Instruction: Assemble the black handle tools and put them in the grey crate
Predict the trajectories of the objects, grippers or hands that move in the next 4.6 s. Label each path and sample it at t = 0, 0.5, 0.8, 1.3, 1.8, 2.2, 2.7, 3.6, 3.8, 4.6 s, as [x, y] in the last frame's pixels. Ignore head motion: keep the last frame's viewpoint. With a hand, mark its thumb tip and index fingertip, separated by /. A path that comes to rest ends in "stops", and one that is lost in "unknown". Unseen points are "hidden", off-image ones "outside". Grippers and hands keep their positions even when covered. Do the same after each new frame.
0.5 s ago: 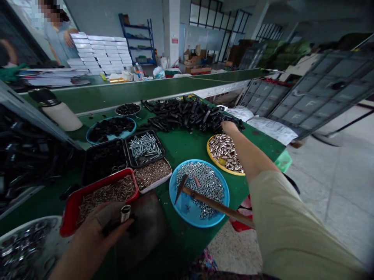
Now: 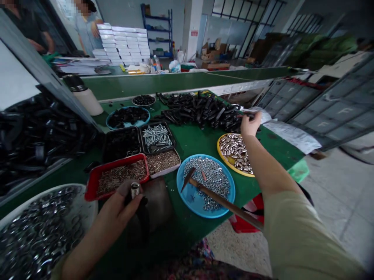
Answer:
wooden-handled hammer: [222, 202] [222, 202] [222, 202] [222, 202] [222, 202] [222, 202] [222, 202] [178, 214] [166, 215] [201, 199]
black handle tool body: [139, 212] [138, 210] [132, 225] [128, 212] [136, 218] [136, 218] [137, 215] [142, 213] [141, 213] [140, 208]
black curved lever handle: [248, 118] [165, 222] [158, 234] [145, 221] [134, 211] [134, 211] [140, 206] [142, 203] [140, 203] [148, 217]
silver metal sleeve: [135, 190] [139, 192] [138, 200] [140, 202] [148, 220] [148, 220] [148, 220] [151, 217] [151, 217] hidden
left hand: [142, 191]/[141, 190] [135, 207]/[140, 198] [132, 217]/[134, 213] [123, 224]/[128, 210] [125, 173]/[130, 168] [124, 170]/[127, 169] [131, 206]/[137, 201] [137, 216]/[142, 205] [136, 222]/[139, 203] [139, 210]/[145, 210]
right hand: [242, 111]/[242, 114] [140, 193]/[147, 207] [123, 204]/[134, 219] [132, 173]/[136, 172] [137, 173]/[135, 172] [155, 192]/[155, 194] [157, 199]/[157, 188] [163, 201]/[160, 192] [155, 203]/[154, 194] [175, 169]/[176, 165]

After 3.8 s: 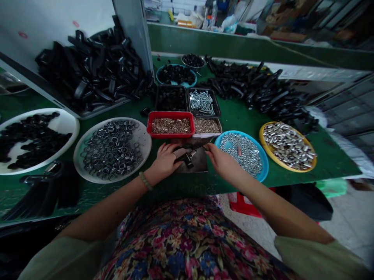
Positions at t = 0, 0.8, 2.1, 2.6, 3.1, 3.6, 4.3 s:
wooden-handled hammer: [217, 162] [245, 163] [257, 174] stops
black curved lever handle: [189, 149] [193, 161] stops
small orange-handled awl: [238, 150] [238, 150] [238, 150] [238, 150] [239, 146] [260, 139] [197, 146]
left hand: [182, 161]/[186, 149] [187, 154]/[189, 156] [205, 121]/[206, 122] [185, 148]/[185, 149] [186, 151]/[188, 151] [187, 157]/[191, 153] [186, 155]/[188, 151]
right hand: [205, 152]/[202, 147] [220, 134]/[220, 132] [198, 142]/[198, 143] [196, 143]/[194, 144] [231, 143]/[231, 143] [256, 141]/[254, 139] [199, 144]/[197, 141]

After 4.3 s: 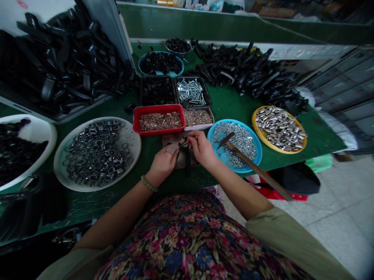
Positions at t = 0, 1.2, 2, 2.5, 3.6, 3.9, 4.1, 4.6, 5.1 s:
right hand: [190, 139]/[188, 136] [189, 125]/[191, 130] [183, 143]/[185, 142] [187, 144]/[188, 146] [186, 131]/[189, 132] [188, 142]/[190, 141] [185, 144]/[186, 142] [186, 131]/[191, 132] [201, 138]/[202, 138]

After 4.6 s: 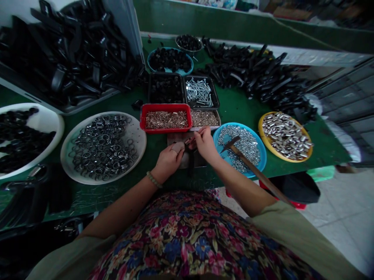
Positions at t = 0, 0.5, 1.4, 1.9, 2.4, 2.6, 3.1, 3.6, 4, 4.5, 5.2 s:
wooden-handled hammer: [257, 173] [257, 173] [255, 170] [230, 163] [219, 164] [210, 171] [238, 173] [231, 170] [230, 168] [228, 168] [221, 171]
black handle tool body: [183, 149] [183, 148] [185, 148] [185, 150] [182, 153] [178, 156] [178, 156] [178, 156] [184, 149] stops
small orange-handled awl: [195, 138] [199, 146] hidden hidden hidden hidden hidden hidden hidden hidden [231, 135]
left hand: [183, 151]/[185, 148] [183, 151]/[185, 148] [185, 152]/[188, 149] [185, 158]/[188, 150] [182, 154]/[184, 144] [184, 120]/[184, 116] [206, 115]/[206, 116] [205, 114]/[206, 116] [190, 146]/[191, 146] [189, 151]/[189, 149] [188, 153]/[191, 149]
right hand: [193, 132]/[198, 133] [208, 141]/[208, 141] [242, 161]/[242, 155] [214, 152]/[210, 138] [210, 153]/[206, 140] [207, 162]/[202, 149] [228, 160]/[226, 149] [223, 157]/[220, 147] [221, 158]/[218, 148] [219, 159]/[216, 150] [213, 161]/[209, 151]

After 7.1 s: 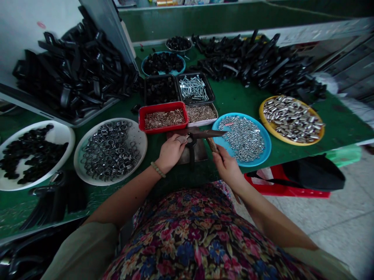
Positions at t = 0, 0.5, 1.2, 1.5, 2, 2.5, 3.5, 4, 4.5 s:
wooden-handled hammer: [222, 161] [222, 162] [254, 148] [254, 148] [254, 148] [254, 148] [218, 156] [230, 154] [251, 151]
black handle tool body: [184, 145] [184, 145] [184, 144] [184, 144] [183, 144] [185, 144] [181, 150] stops
small orange-handled awl: [228, 124] [228, 124] [235, 124] [227, 116] [191, 135] [213, 110] [224, 93] stops
left hand: [186, 143]/[186, 141] [186, 146]/[188, 141] [184, 145]/[185, 143] [184, 145]/[184, 145] [184, 146]/[184, 144] [185, 144]/[184, 143] [178, 162]/[182, 152] [163, 163]/[165, 151] [65, 142]/[62, 142]
right hand: [214, 154]/[210, 146] [214, 155]/[210, 147] [235, 130]/[233, 128] [223, 116]/[223, 114] [189, 134]/[190, 134] [205, 112]/[203, 113] [212, 155]/[207, 144] [222, 153]/[222, 144] [194, 156]/[204, 157]

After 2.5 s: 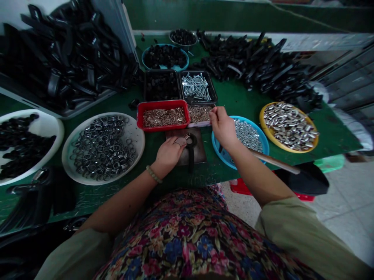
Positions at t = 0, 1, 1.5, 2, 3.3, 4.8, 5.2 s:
wooden-handled hammer: [260, 156] [221, 162] [231, 159] [252, 157] stops
black handle tool body: [184, 145] [179, 150] [180, 152] [178, 152] [191, 138] hidden hidden
black curved lever handle: [191, 156] [191, 157] [187, 158] [191, 157] [202, 149] hidden hidden
small orange-handled awl: [215, 111] [227, 94] stops
left hand: [185, 145]/[184, 144] [177, 163]/[181, 153] [162, 165]/[165, 152] [52, 136]/[49, 136] [174, 160]/[177, 150] [168, 85]/[171, 85] [167, 86]/[172, 82]
right hand: [208, 114]/[206, 114] [213, 159]/[209, 148] [223, 157]/[222, 147] [194, 158]/[203, 159] [199, 156]/[198, 149] [203, 125]/[199, 123] [205, 123]/[203, 120]

